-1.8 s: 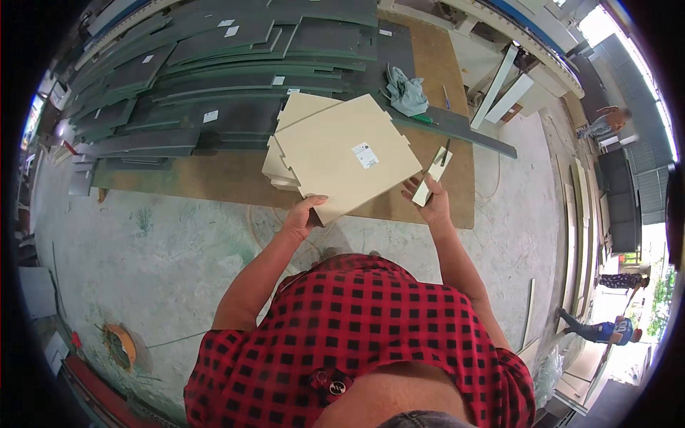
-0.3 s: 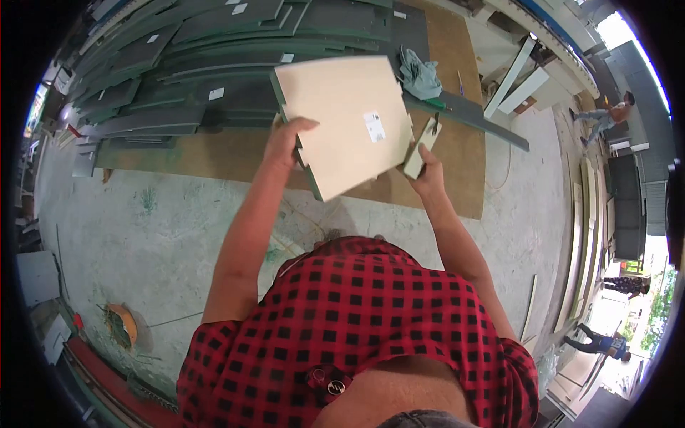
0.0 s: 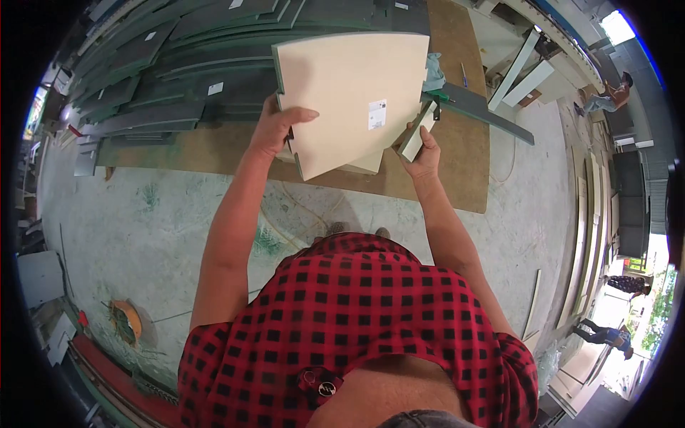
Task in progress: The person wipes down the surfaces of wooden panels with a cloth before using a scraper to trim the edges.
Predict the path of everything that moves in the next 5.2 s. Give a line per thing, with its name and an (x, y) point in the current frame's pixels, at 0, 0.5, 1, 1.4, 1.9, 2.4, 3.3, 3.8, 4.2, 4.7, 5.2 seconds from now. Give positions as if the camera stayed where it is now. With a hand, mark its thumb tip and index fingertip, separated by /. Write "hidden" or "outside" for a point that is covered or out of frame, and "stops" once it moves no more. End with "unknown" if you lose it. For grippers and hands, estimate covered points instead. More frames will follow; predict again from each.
beige notched wooden panel: (349, 102) (361, 112) (357, 122) (367, 125) (364, 126) (363, 124) (361, 125) (362, 127) (370, 123) (359, 127) (363, 128)
scraper with wooden handle and metal blade: (418, 129) (442, 134) (458, 124) (335, 172) (451, 118) (459, 118) (425, 125) (475, 114) (333, 170) (422, 131) (476, 121)
left hand: (309, 110)/(310, 93) (317, 150)/(314, 125) (318, 167)/(313, 136) (315, 174)/(311, 140) stops
right hand: (422, 127)/(412, 121) (438, 132)/(431, 129) (464, 164)/(466, 146) (380, 205)/(376, 174) (473, 157)/(473, 130) (479, 154)/(478, 130) (454, 167)/(452, 140) (484, 148)/(486, 128) (383, 198)/(373, 165) (447, 168)/(445, 140) (480, 158)/(484, 139)

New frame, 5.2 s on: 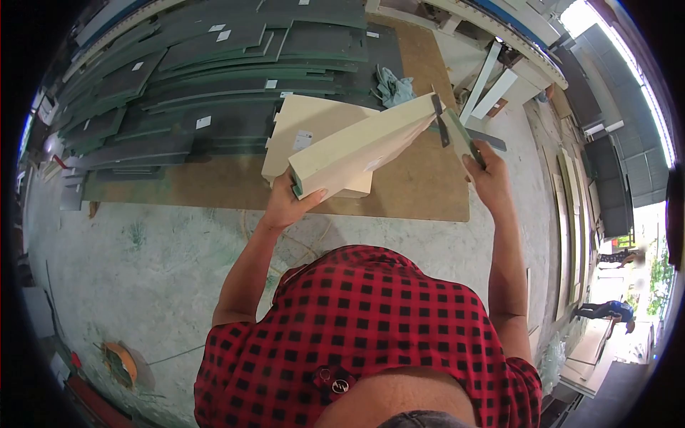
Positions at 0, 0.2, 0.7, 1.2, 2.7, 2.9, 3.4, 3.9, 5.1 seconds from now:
beige notched wooden panel: (362, 150) (358, 149) (360, 150) (364, 148) (358, 145) (365, 146) (364, 143) (357, 143) (351, 137)
scraper with wooden handle and metal blade: (457, 134) (399, 153) (454, 128) (373, 166) (432, 142) (458, 153) (458, 151) (457, 145) (447, 152)
left hand: (322, 194)/(317, 165) (320, 192)/(315, 164) (322, 191)/(318, 165) (321, 191)/(315, 164) (322, 189)/(317, 164) (324, 188)/(312, 165) (333, 183)/(321, 165) (332, 183)/(317, 168) (319, 176)/(302, 158)
right hand: (465, 165)/(465, 148) (428, 184)/(425, 161) (462, 158)/(463, 141) (410, 193)/(402, 170) (442, 164)/(440, 151) (464, 157)/(454, 154) (465, 153)/(453, 153) (465, 150)/(453, 151) (451, 155)/(442, 155)

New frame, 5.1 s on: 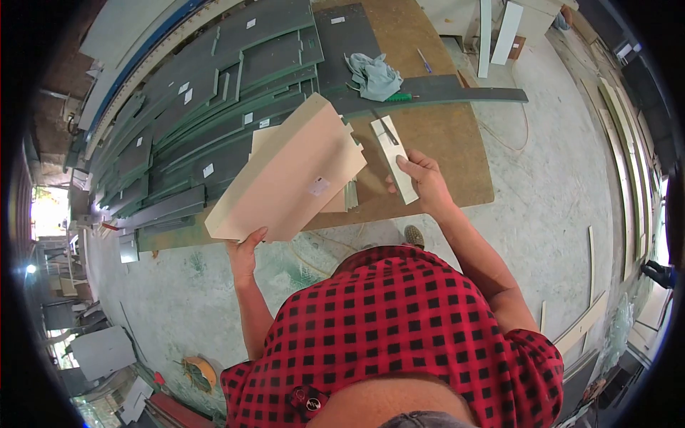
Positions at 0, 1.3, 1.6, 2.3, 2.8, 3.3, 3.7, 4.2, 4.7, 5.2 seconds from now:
beige notched wooden panel: (289, 174) (288, 174) (288, 173) (287, 174) (286, 176) (282, 183) (284, 186) (290, 183) (295, 187) (309, 166)
scraper with wooden handle and metal blade: (394, 157) (389, 180) (385, 192) (387, 189) (363, 167) (321, 163) (263, 208) (369, 119) (366, 131) (393, 117)
left hand: (262, 228)/(248, 213) (264, 230)/(250, 213) (262, 228)/(248, 211) (262, 229)/(249, 213) (262, 229)/(249, 212) (261, 232)/(251, 216) (262, 236)/(254, 221) (262, 235)/(254, 220) (267, 233)/(254, 220) (262, 214)/(257, 204)
right hand: (399, 160)/(390, 162) (396, 182)/(387, 183) (390, 191)/(384, 195) (390, 188)/(385, 192) (372, 190)/(377, 173) (355, 188)/(347, 164) (307, 217)/(295, 194) (395, 146)/(394, 126) (355, 143)/(349, 131) (378, 132)/(373, 121)

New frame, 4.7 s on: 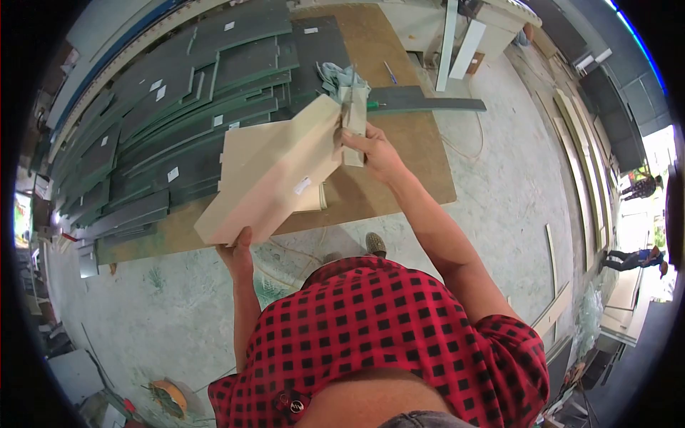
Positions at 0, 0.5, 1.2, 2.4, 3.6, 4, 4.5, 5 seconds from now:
beige notched wooden panel: (278, 180) (299, 156) (415, 167) (392, 162) stops
beige notched wooden panel: (257, 152) (257, 152) (257, 152) (257, 152) (257, 167) (260, 179) (257, 179) (258, 164)
scraper with wooden handle and metal blade: (354, 124) (378, 113) (463, 152) (443, 139) (324, 191) (330, 198) (346, 163) (341, 121)
left hand: (247, 228)/(232, 217) (248, 203)/(239, 197) (384, 165)/(377, 166) (364, 167)/(350, 156) (233, 196)/(230, 204) (239, 213)/(233, 217) (223, 198)/(232, 198) (218, 180)/(227, 184)
right hand: (344, 134)/(337, 124) (366, 125)/(359, 116) (458, 152)/(456, 150) (438, 139)/(436, 137) (317, 199)/(317, 196) (323, 205)/(322, 201) (341, 163)/(337, 165) (328, 151)/(339, 140)

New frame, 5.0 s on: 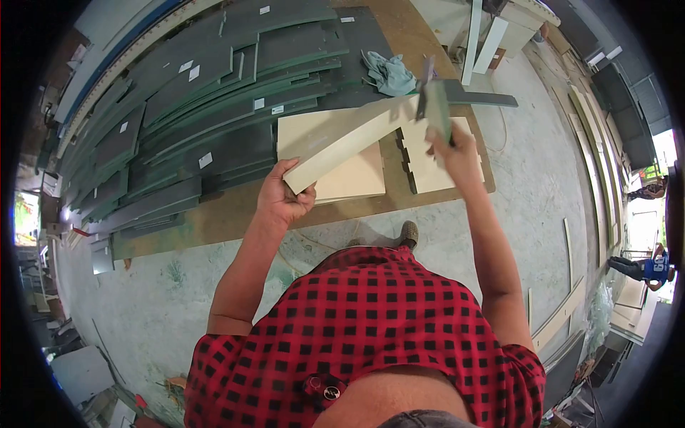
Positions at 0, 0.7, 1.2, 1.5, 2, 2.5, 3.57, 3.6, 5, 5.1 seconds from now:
beige notched wooden panel: (349, 141) (359, 131) (361, 132) (361, 133) (357, 133) (357, 133) (360, 138) stops
scraper with wooden handle and metal blade: (436, 107) (343, 184) (342, 201) (345, 189) (366, 166) (419, 124) (384, 161) (396, 150) (425, 133) (431, 131)
left hand: (292, 158)/(302, 163) (297, 153)/(310, 161) (301, 151)/(310, 155) (302, 154)/(311, 161) (298, 156)/(314, 162) (298, 158)/(314, 163) (301, 163)/(317, 170) stops
right hand: (426, 134)/(429, 124) (363, 202)/(365, 181) (365, 216)/(371, 199) (363, 209)/(370, 192) (385, 184)/(393, 171) (422, 147)/(433, 145) (401, 179)/(406, 166) (410, 171)/(416, 159) (426, 154)/(435, 146) (433, 150)/(442, 145)

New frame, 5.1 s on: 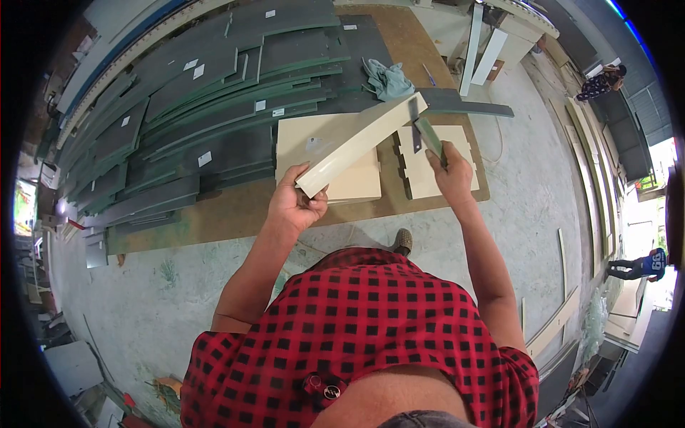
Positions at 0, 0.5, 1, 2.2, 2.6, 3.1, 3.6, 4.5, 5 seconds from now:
beige notched wooden panel: (360, 141) (359, 141) (359, 144) (345, 175) (342, 175) (336, 168) (321, 121) (343, 115) (334, 122)
scraper with wooden handle and metal blade: (427, 135) (413, 141) (372, 177) (422, 179) (411, 143) (395, 138) (389, 110) (367, 100) (369, 119)
left hand: (303, 163)/(317, 169) (302, 162)/(317, 168) (303, 164)/(317, 170) (313, 207)/(313, 204) (300, 188)/(301, 190) (302, 174)/(298, 174) (287, 126)/(271, 124) (303, 144)/(285, 127) (300, 154)/(280, 139)
right hand: (429, 154)/(438, 149) (419, 160)/(427, 151) (392, 191)/(393, 176) (416, 180)/(413, 176) (410, 132)/(401, 140) (395, 126)/(384, 128) (399, 98)/(384, 94) (391, 124)/(397, 112) (390, 140)/(397, 133)

